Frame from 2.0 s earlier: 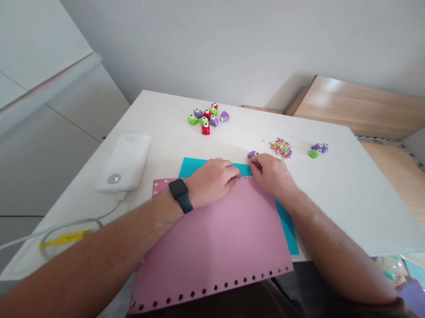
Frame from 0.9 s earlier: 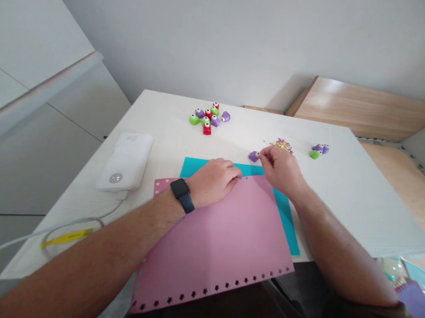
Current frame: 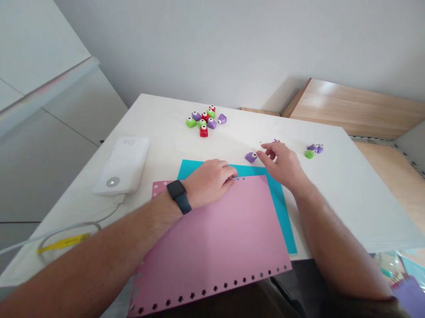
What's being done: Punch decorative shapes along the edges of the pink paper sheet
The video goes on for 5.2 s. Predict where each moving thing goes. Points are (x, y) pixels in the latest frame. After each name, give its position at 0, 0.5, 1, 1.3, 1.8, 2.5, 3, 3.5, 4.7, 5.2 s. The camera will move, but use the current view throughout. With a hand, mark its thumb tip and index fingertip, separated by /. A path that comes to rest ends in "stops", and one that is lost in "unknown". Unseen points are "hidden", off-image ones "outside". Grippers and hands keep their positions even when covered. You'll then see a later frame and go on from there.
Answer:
purple craft punch: (250, 157) (255, 154) (305, 142) (314, 144) (309, 150) (303, 150) stops
red craft punch: (204, 132) (204, 132) (204, 132) (204, 132) (204, 132) (204, 132) (204, 132) (205, 130) (249, 170) (248, 171)
right hand: (260, 152)/(261, 148) (259, 155)/(257, 153) (308, 142)/(309, 142) (315, 144)/(317, 144) (308, 149)/(309, 149) (304, 146)/(313, 144) (237, 145)/(238, 135) (202, 135)/(204, 129) (255, 174)/(242, 168) (256, 175)/(244, 171)

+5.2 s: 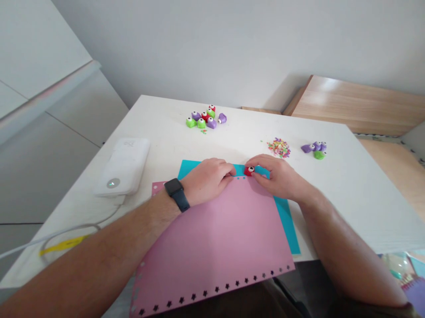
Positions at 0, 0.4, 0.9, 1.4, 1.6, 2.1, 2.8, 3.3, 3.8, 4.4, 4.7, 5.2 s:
left hand: (231, 177)/(233, 178) (231, 176)/(234, 177) (231, 176)/(234, 177) (231, 175)/(234, 177) (230, 175)/(234, 176) (230, 175)/(233, 176) (230, 174)/(233, 176) (230, 175)/(234, 176) (230, 175)/(233, 176) (239, 178)/(246, 169) (245, 184)/(254, 174) (245, 182)/(251, 180)
right hand: (257, 174)/(244, 170) (258, 173)/(244, 170) (258, 173)/(244, 171) (258, 173)/(245, 172) (258, 174)/(245, 174) (258, 177)/(245, 175) (259, 176)/(247, 175) (258, 176)/(246, 176) (259, 175)/(251, 177) (260, 179)/(252, 181) (259, 180)/(254, 183) (259, 179)/(255, 185)

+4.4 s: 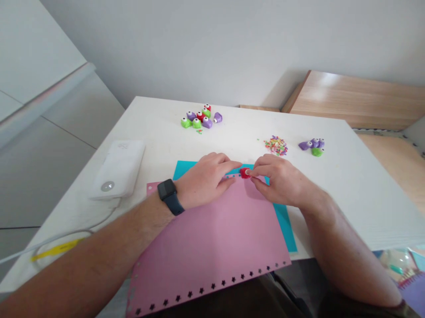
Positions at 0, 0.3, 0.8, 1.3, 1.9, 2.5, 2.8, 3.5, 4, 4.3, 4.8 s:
left hand: (235, 178)/(242, 168) (241, 183)/(250, 173) (241, 182)/(247, 180) (236, 180)/(248, 178) (233, 181)/(249, 177) (234, 179)/(248, 169) (232, 176)/(241, 169) (231, 175)/(237, 173) (232, 174)/(238, 172) (232, 175)/(239, 171) (237, 176)/(250, 166)

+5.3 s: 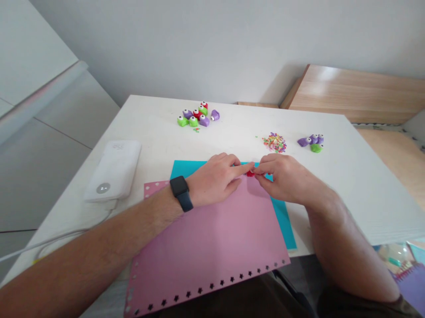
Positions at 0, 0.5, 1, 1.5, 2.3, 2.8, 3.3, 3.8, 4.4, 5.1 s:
right hand: (259, 175)/(253, 180) (258, 175)/(254, 182) (258, 175)/(256, 184) (257, 175)/(253, 183) (258, 171)/(253, 172) (263, 171)/(258, 170) (264, 172)/(257, 171) (263, 172)/(257, 172) (263, 173)/(260, 179) (262, 175)/(259, 183)

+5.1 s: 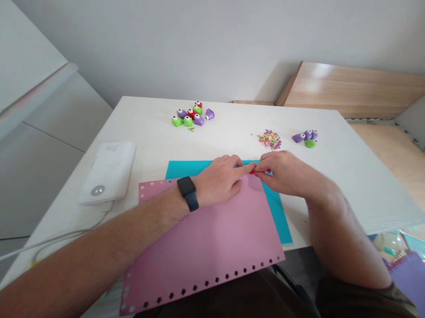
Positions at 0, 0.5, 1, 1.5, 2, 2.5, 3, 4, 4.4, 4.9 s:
left hand: (240, 180)/(255, 169) (239, 179)/(254, 171) (239, 181)/(254, 171) (239, 182)/(254, 171) (238, 181)/(248, 164) (234, 179)/(238, 168) stops
right hand: (257, 172)/(255, 179) (258, 171)/(257, 179) (260, 172)/(261, 182) (259, 172)/(260, 182) (258, 168)/(253, 166) (259, 165)/(252, 165) (259, 166)/(251, 166) (258, 164)/(253, 166) stops

